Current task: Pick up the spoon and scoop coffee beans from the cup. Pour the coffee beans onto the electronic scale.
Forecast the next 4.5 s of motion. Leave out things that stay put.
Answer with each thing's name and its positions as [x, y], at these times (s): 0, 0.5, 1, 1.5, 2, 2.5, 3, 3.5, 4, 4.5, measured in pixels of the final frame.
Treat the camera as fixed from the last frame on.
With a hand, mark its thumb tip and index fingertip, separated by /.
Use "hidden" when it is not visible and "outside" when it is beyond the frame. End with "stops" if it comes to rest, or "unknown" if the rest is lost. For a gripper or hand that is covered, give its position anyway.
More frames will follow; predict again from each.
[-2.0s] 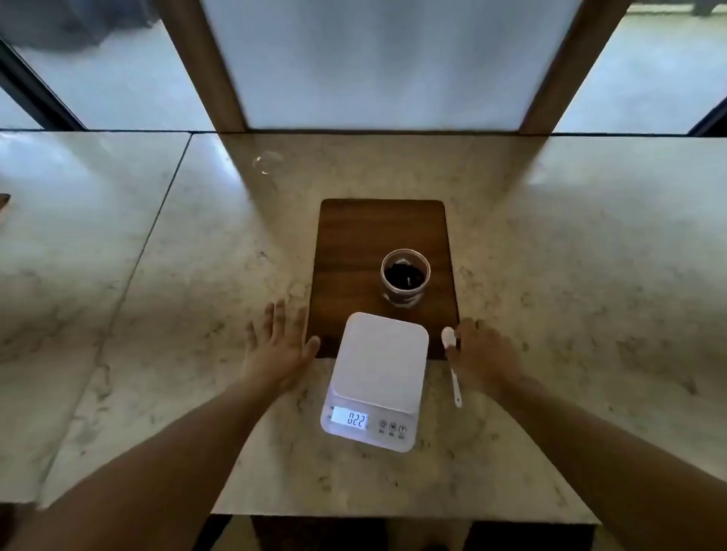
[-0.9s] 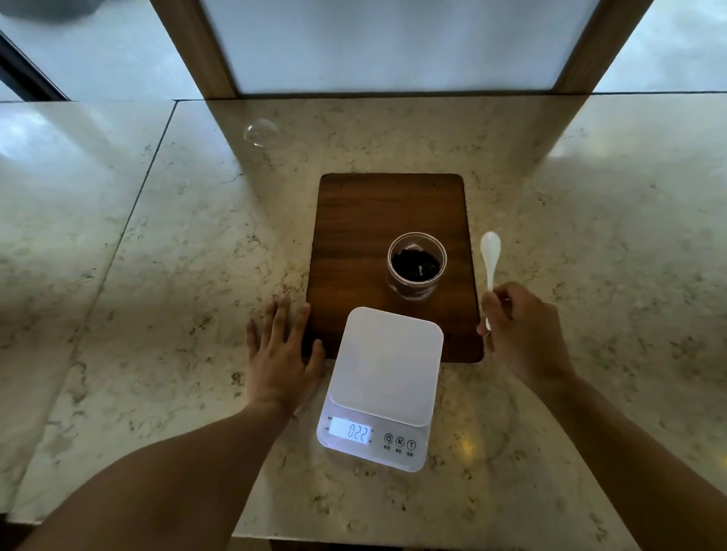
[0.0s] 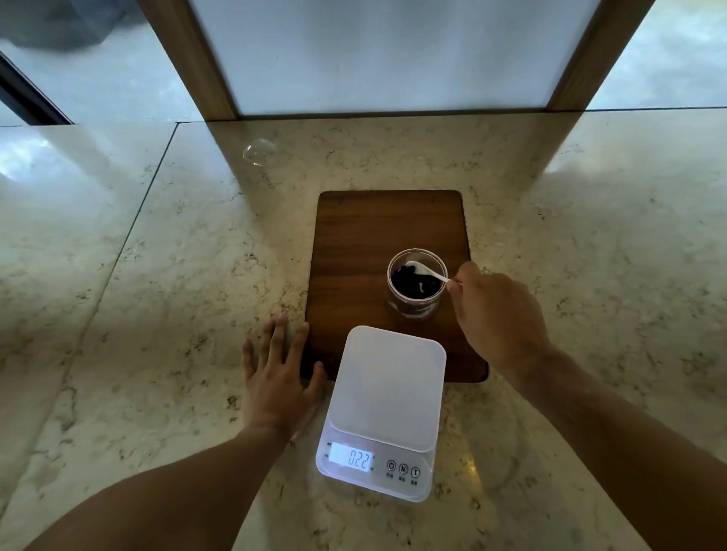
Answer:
white plastic spoon: [440, 276] [433, 281] [429, 286] [433, 286] [439, 282] [445, 284] [432, 330] [421, 390] [421, 383] [423, 374]
spoonful of coffee beans: hidden hidden hidden [402, 279] [409, 274] [416, 273] [402, 317] [391, 377] [391, 373] [388, 390]
right hand: [455, 280]/[467, 290] [449, 272]/[455, 286] [449, 276]/[452, 301] [457, 289]/[450, 298] [466, 281]/[458, 302] [473, 284]/[466, 307] [465, 329]/[461, 358] [452, 392]/[451, 418] [452, 389]/[442, 400] [458, 385]/[448, 396]

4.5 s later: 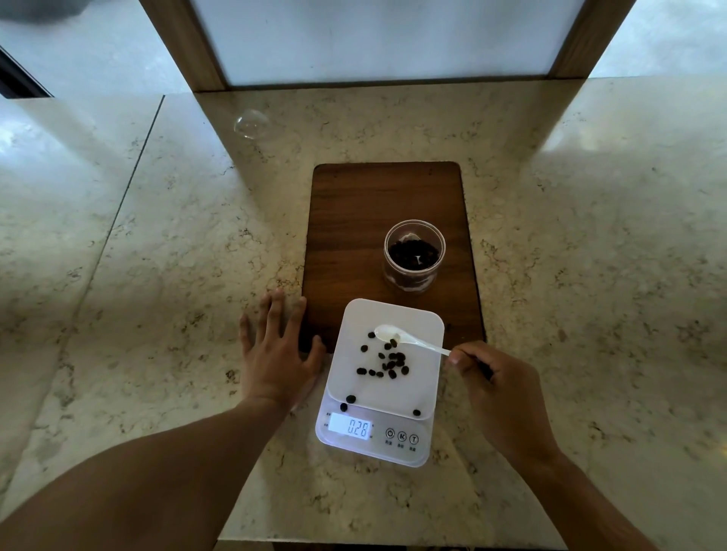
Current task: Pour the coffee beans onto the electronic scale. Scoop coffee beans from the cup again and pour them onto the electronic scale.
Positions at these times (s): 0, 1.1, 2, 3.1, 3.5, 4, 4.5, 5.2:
white plastic spoon: [421, 343] [439, 249] [426, 261] [432, 257] [438, 265] [414, 340] [417, 347] [418, 341]
spoonful of coffee beans: hidden hidden hidden [405, 248] [411, 254] [385, 332] [387, 340] [387, 350]
right hand: [456, 354]/[446, 364] [452, 247]/[453, 261] [442, 251]/[447, 274] [460, 255]/[454, 278] [470, 266]/[466, 293] [446, 338]/[446, 361] [449, 349]/[438, 360] [453, 348]/[441, 344]

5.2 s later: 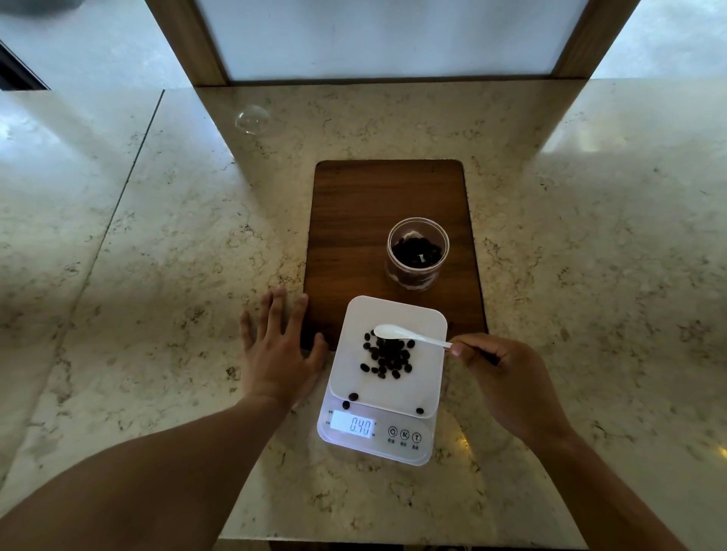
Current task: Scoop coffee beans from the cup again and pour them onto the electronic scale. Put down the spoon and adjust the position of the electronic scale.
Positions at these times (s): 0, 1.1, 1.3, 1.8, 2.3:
white plastic spoon: [421, 339] [494, 332] [484, 339] [473, 348] [468, 342]
right hand: [458, 346]/[445, 341] [508, 355]/[502, 354] [492, 366]/[498, 368] [470, 372]/[481, 386] [457, 357]/[447, 360]

